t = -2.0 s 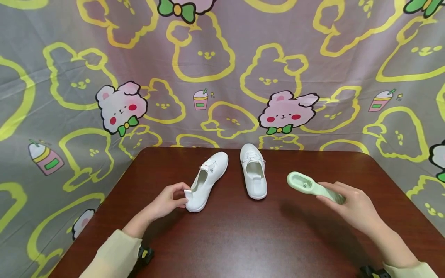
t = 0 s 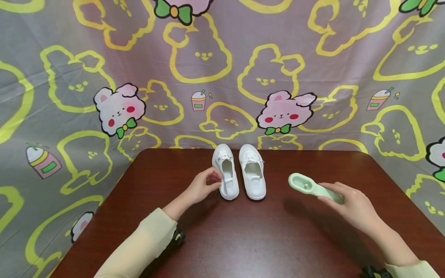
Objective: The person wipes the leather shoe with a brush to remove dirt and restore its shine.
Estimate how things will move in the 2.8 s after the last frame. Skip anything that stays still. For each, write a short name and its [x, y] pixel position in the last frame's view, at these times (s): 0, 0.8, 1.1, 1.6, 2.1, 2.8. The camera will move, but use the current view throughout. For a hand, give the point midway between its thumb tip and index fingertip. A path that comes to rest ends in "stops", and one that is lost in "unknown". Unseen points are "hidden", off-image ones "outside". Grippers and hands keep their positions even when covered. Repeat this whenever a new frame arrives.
light green shoe brush: [315, 188] [305, 185] [305, 185] [307, 187] [306, 189] [305, 194]
left hand: [221, 182] [188, 193] [186, 194] [180, 196] stops
right hand: [320, 193] [312, 189] [312, 190] [316, 192] [316, 196] [314, 200]

